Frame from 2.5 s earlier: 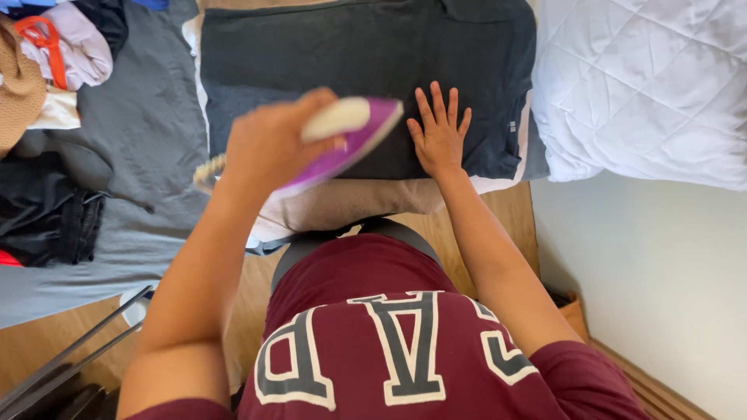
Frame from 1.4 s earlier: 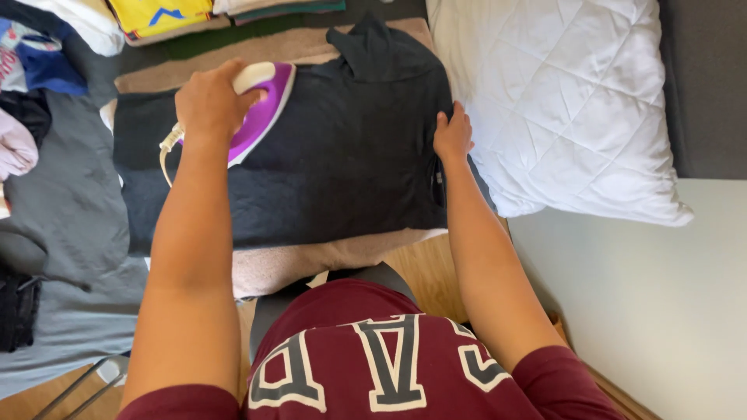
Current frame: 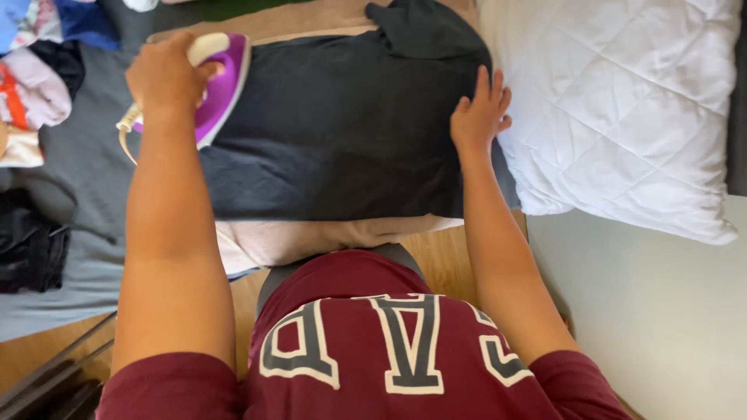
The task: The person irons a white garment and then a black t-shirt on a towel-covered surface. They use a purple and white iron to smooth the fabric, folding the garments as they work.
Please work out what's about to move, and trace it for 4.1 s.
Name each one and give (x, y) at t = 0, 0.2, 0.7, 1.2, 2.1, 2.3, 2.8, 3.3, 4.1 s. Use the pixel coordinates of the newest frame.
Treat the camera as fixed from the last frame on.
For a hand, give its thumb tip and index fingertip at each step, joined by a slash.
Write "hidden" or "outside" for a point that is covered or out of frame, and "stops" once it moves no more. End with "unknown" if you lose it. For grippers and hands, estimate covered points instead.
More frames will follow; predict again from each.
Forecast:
purple and white iron: (204, 87) (171, 88) (146, 115) (162, 109) (155, 90) (174, 95) (213, 181) (212, 140) (241, 152)
left hand: (215, 68)/(193, 44) (183, 77)/(154, 44) (148, 93)/(119, 72) (164, 90)/(141, 63) (164, 70)/(141, 50) (175, 83)/(141, 41) (217, 179)/(215, 148) (230, 151)/(206, 110) (261, 154)/(257, 125)
right hand: (463, 104)/(478, 72) (368, 117)/(372, 84) (313, 158)/(320, 122) (283, 163)/(304, 125) (291, 182)/(312, 144) (301, 187)/(318, 153) (317, 197)/(328, 165) (347, 182)/(363, 152) (367, 175)/(390, 146)

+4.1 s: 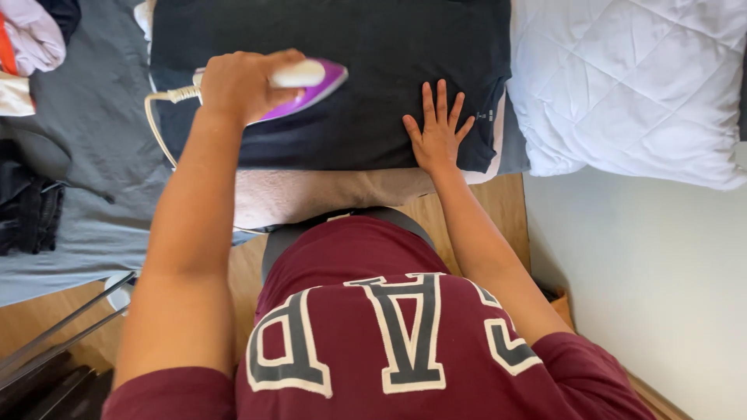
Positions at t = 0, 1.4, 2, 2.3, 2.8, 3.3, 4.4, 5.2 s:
purple and white iron: (278, 91) (421, 151) (382, 167) (276, 155) (270, 191) (234, 181) (93, 140) (78, 162)
left hand: (299, 93)/(295, 60) (416, 170)/(428, 146) (383, 187)/(390, 153) (291, 163)/(283, 124) (310, 226)/(321, 198) (270, 189)/(273, 149) (171, 127)/(140, 96) (140, 52)/(117, 44)
right hand: (403, 119)/(428, 87) (489, 167)/(502, 168) (446, 138)/(455, 123) (372, 129)/(376, 101) (359, 122)/(373, 87) (328, 116)/(330, 81) (282, 128)/(272, 91) (471, 70)/(476, 52)

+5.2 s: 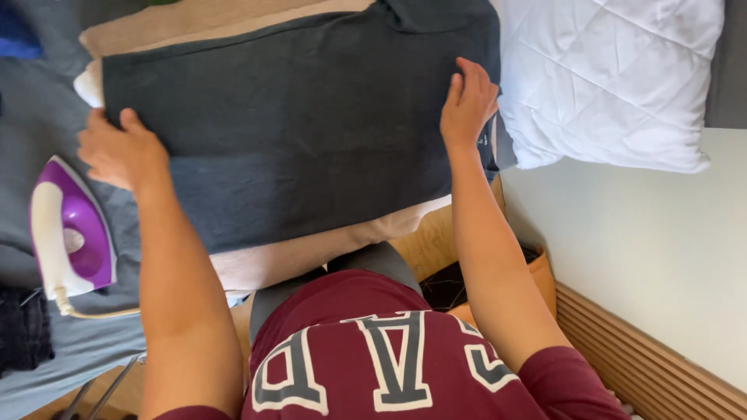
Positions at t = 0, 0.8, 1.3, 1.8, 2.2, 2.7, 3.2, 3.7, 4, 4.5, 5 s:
black t-shirt: (309, 126) (315, 112) (319, 128) (327, 155) (323, 158) (326, 177) (329, 181) (332, 169) (323, 182) (330, 182) (340, 165)
left hand: (127, 116)/(103, 112) (122, 121)/(113, 124) (113, 115)/(105, 115) (95, 158)/(79, 139) (116, 183)/(106, 163) (94, 210)/(85, 201) (112, 199)/(108, 186) (127, 158)/(125, 154) (134, 160)/(130, 157) (128, 165)/(121, 162) (254, 155)/(228, 131)
right hand: (454, 80)/(456, 62) (492, 48)/(504, 44) (522, 63)/(524, 56) (583, 102)/(592, 82) (525, 125)/(532, 105) (565, 149)/(571, 148) (551, 137)/(555, 130) (518, 100)/(519, 92) (509, 108)/(508, 96) (506, 107)/(512, 94) (418, 141)/(433, 115)

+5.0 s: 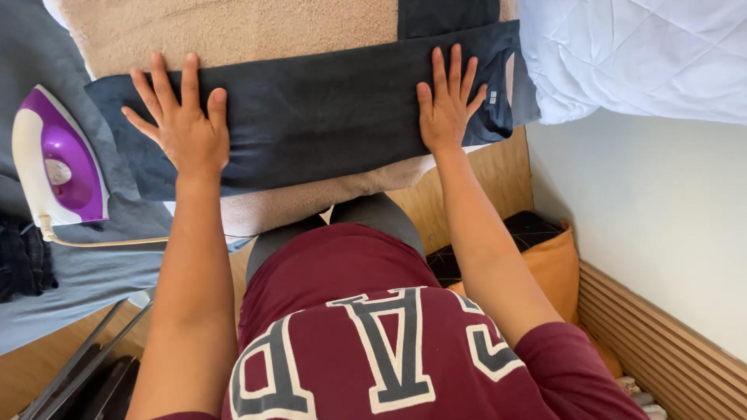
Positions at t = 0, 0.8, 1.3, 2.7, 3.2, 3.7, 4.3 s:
purple and white iron: (58, 163) (58, 163) (54, 145) (180, 131) (230, 134) (341, 98) hidden
left hand: (222, 86)/(191, 55) (85, 100)/(31, 49) (68, 148)/outside (247, 138)/(248, 99) (258, 134)/(268, 100) (348, 89)/(352, 50) unknown
right hand: (418, 83)/(438, 52) (367, 75)/(362, 33) (251, 151)/(235, 114) (330, 153)/(343, 116) (403, 132)/(418, 102) (414, 144)/(430, 110) (423, 146)/(439, 112)

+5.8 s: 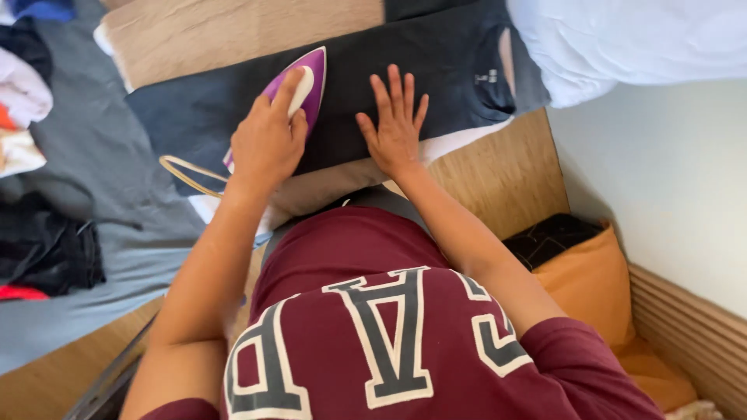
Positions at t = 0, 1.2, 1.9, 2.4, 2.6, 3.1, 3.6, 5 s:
purple and white iron: (284, 114) (106, 173) (100, 184) stops
black t-shirt: (333, 99) (333, 99) (333, 99) (298, 121) (303, 122) (285, 121) (279, 113) (248, 82)
left hand: (297, 116)/(294, 70) (91, 163)/(65, 136) (158, 105)/(118, 57) (164, 134)/(159, 134) (167, 150)/(157, 141) (124, 125)/(106, 119) (101, 117)/(96, 113) (341, 83)/(340, 41)
right hand: (360, 117)/(377, 80) (323, 103)/(331, 63) (392, 49)/outside (419, 31)/outside (422, 31)/outside (416, 38)/(421, 18) (410, 19)/(419, 8) (410, 74)/(418, 70)

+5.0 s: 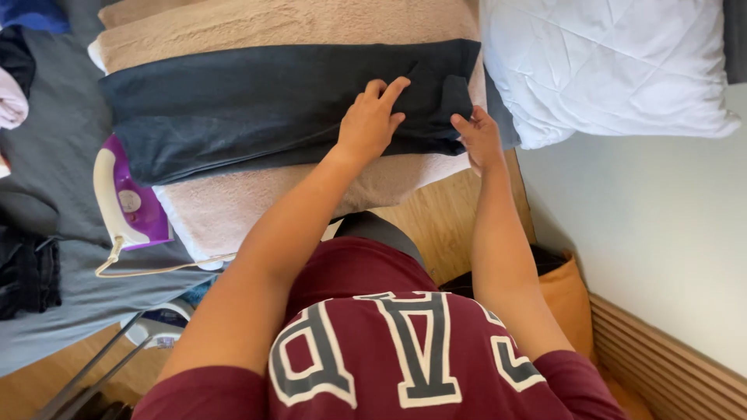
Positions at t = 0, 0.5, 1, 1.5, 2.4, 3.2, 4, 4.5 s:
black t-shirt: (298, 107) (314, 105) (311, 116) (328, 96) (295, 75) (268, 92) (280, 83) (296, 72)
left hand: (395, 119)/(402, 83) (385, 102)/(402, 90) (380, 137)/(388, 94) (187, 173)/(166, 149) (188, 149)/(190, 169) (168, 152)/(140, 120) (182, 139)/(157, 125) (193, 162)/(149, 134)
right hand: (451, 117)/(457, 114) (477, 88)/(467, 86) (453, 86)/(478, 67) (346, 106)/(355, 70) (181, 115)/(167, 122) (174, 64)/(169, 71) (176, 42)/(191, 29) (198, 136)/(179, 103)

